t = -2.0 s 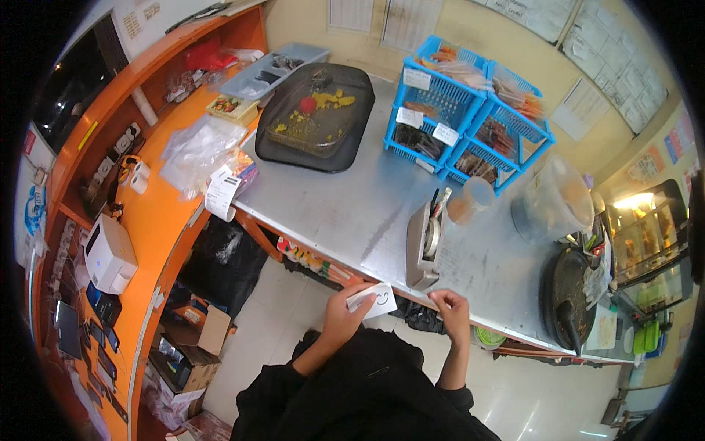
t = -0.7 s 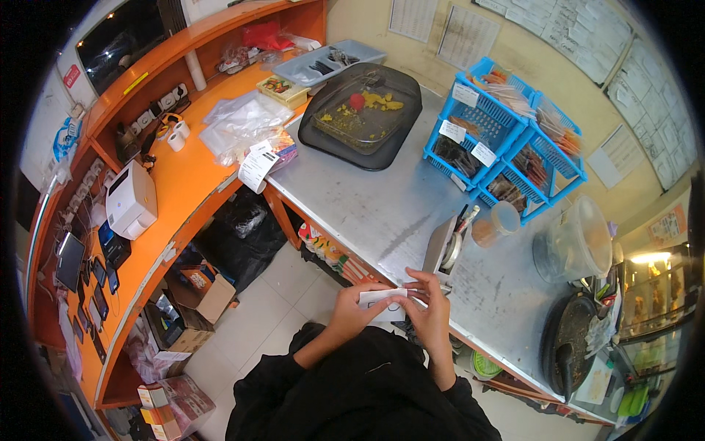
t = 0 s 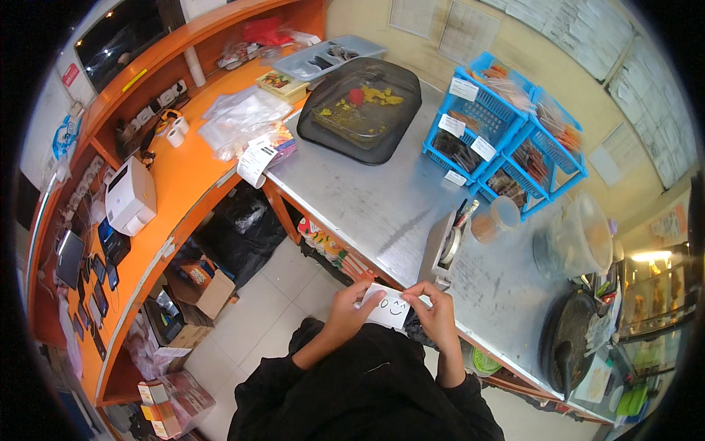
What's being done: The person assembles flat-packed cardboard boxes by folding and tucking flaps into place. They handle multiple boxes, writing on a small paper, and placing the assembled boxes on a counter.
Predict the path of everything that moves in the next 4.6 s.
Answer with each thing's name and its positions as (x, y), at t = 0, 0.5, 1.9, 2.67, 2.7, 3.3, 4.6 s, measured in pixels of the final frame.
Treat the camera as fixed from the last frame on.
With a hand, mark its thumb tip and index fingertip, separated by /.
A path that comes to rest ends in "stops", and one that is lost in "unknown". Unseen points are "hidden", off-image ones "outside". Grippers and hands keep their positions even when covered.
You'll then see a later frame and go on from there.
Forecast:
small white paper note with smiley: (386, 306) (390, 312) (191, 338) (147, 366) (147, 369) (141, 399) hidden
left hand: (384, 295)/(381, 291) (383, 301)/(380, 303) (171, 342)/(175, 335) (139, 370)/(140, 371) (139, 373)/(140, 375) (132, 404)/(135, 407) (159, 400)/(156, 410)
right hand: (407, 297)/(408, 292) (446, 269)/(441, 275) (174, 332)/(174, 328) (138, 367)/(137, 364) (138, 370)/(137, 368) (135, 403)/(135, 401) (154, 377)/(152, 373)

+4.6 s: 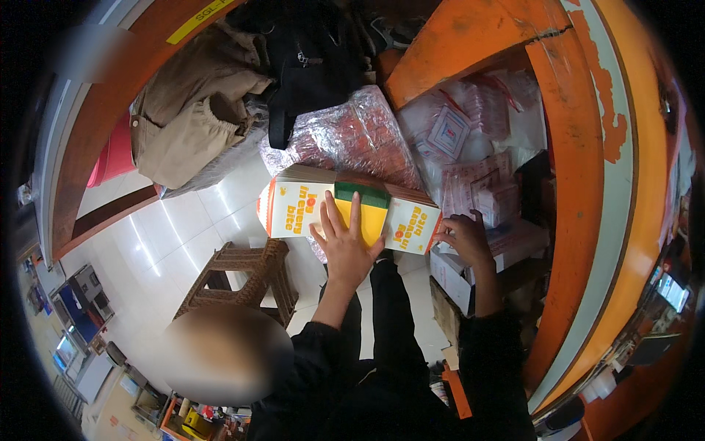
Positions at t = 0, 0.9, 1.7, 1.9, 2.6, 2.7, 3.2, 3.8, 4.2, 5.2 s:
small white paper note with smiley: hidden (459, 243) hidden hidden hidden hidden hidden (598, 122) (584, 76) hidden
nested stack of assembled boxes: (352, 212) (355, 214) (354, 214) (352, 216) (311, 315) (315, 353) (673, 195) hidden hidden hidden
left hand: (380, 237)/(355, 194) (355, 226)/(319, 195) (295, 203)/(303, 196) (294, 201)/(309, 194) (233, 315)/(265, 285) (211, 365)/(246, 322) unknown
right hand: (435, 237)/(445, 235) (467, 208)/(472, 197) (405, 227)/(418, 176) (403, 236)/(414, 195) (386, 359)/(406, 325) (398, 386)/(421, 349) (554, 349)/(558, 314) unknown

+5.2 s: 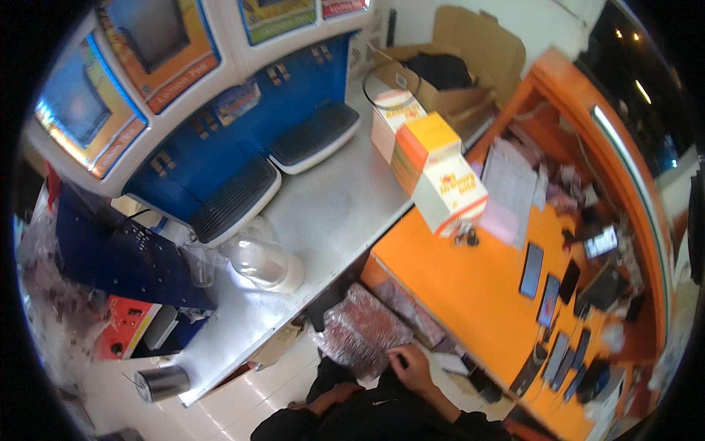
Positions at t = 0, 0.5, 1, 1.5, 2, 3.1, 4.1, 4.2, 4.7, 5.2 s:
bundle of flat box blanks: hidden hidden hidden outside outside outside (386, 435) (382, 429) (377, 424) (365, 422)
brown woven plastic stool: hidden hidden hidden hidden hidden hidden hidden hidden (327, 404) (325, 389)
left hand: (358, 396)/(364, 388) (339, 426)/(343, 420) (363, 401)/(367, 394) (397, 402)/(401, 394) (420, 437)/(420, 429) outside/(415, 433) (344, 428)/(343, 416) (341, 435)/(340, 424) (331, 435)/(329, 426) (324, 408)/(325, 401)
right hand: (395, 361)/(396, 352) (353, 425)/(354, 421) outside/(381, 437) outside outside outside outside outside outside (372, 438)/(369, 434)

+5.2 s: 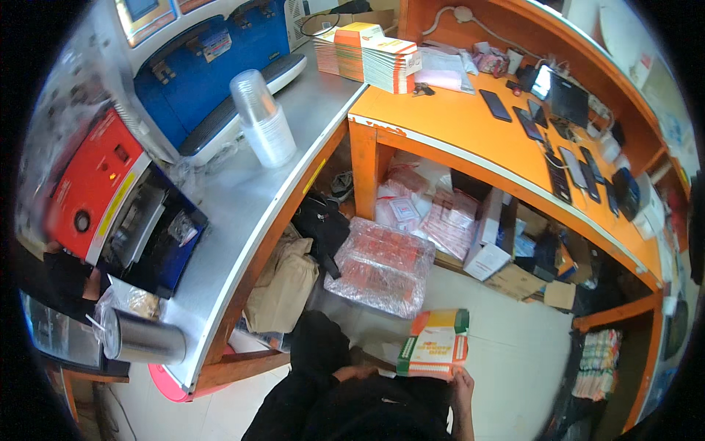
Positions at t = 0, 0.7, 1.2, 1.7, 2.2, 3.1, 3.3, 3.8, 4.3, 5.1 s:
bundle of flat box blanks: (435, 344) (368, 362) outside (367, 407) (365, 413) (364, 408) (357, 414) outside (364, 431) (364, 428)
left hand: (380, 375)/(379, 371) (320, 400)/(292, 367) outside/(221, 428) (313, 394)/(292, 374) (303, 396)/(294, 393) (303, 394)/(293, 402) (299, 410)/(276, 416) (249, 429)/(226, 432) outside/(160, 418) (319, 427)/(304, 422)
right hand: (455, 369)/(447, 368) (492, 381)/(486, 358) outside/(520, 433) (453, 384)/(462, 371) (417, 399)/(423, 384) (432, 409)/(444, 403) (442, 427)/(458, 419) outside/(496, 434) (522, 428)/(555, 403) (438, 394)/(435, 378)

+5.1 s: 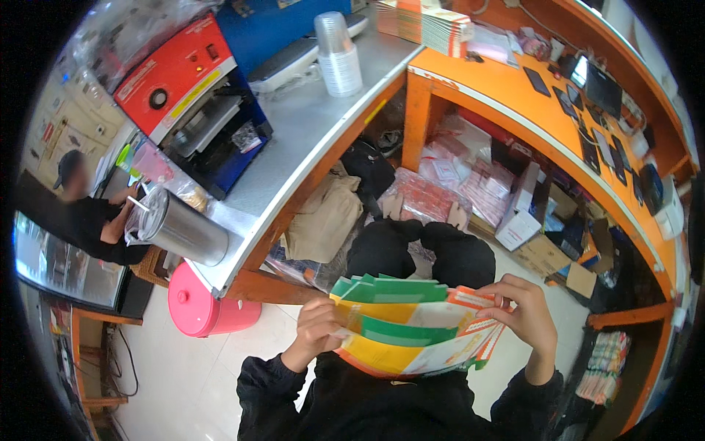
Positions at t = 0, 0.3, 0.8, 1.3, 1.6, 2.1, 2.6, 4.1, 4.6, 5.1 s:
bundle of flat box blanks: (410, 329) (400, 329) (404, 329) (412, 326) (439, 288) (448, 286) (436, 308) (420, 342) (410, 325) (410, 318)
left hand: (358, 334)/(339, 331) (369, 347)/(358, 338) (378, 333)/(362, 321) (353, 368)/(352, 334) (361, 331)/(357, 311) (376, 289)/(368, 262) (376, 318)/(374, 310) (332, 296)/(358, 298) (332, 287)/(331, 276) (372, 295)/(371, 272)
right hand: (479, 310)/(478, 290) (422, 317)/(415, 287) (425, 329)/(410, 296) (428, 318)/(413, 287) (460, 334)/(437, 312) (452, 322)/(426, 304) (447, 316)/(420, 300) unknown

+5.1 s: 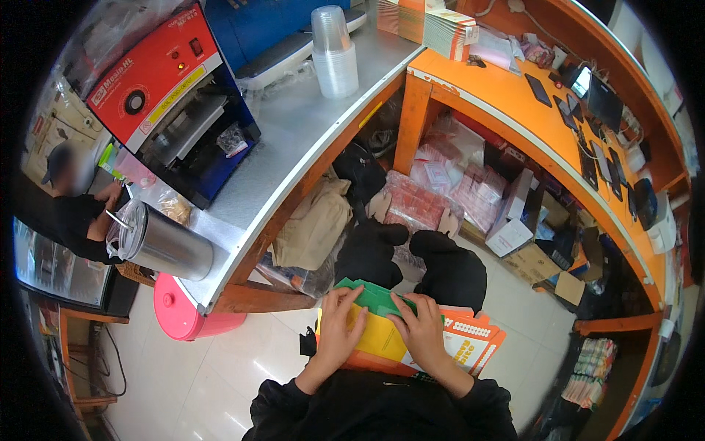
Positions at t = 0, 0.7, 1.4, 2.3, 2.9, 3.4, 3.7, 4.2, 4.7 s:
bundle of flat box blanks: (402, 336) (403, 335) (412, 351) stops
single yellow, green and white box: hidden hidden (421, 281) (437, 263) (396, 239) (409, 229) (417, 200) (487, 220) (396, 235)
left hand: (363, 311)/(363, 288) (360, 330)/(355, 310) (408, 249)/(397, 244) (395, 280)/(401, 256) (403, 263)/(406, 257) (426, 274)/(428, 260) (428, 263)/(431, 252) (452, 295)/(433, 244) (379, 270)/(370, 239)
right hand: (391, 318)/(395, 295) (385, 328)/(386, 306) (439, 331)/(435, 311) (507, 219)/(536, 181) (438, 289)/(451, 284) (436, 276)/(445, 266) (408, 289)/(428, 256) (516, 277)/(532, 269) (479, 283)/(486, 271)

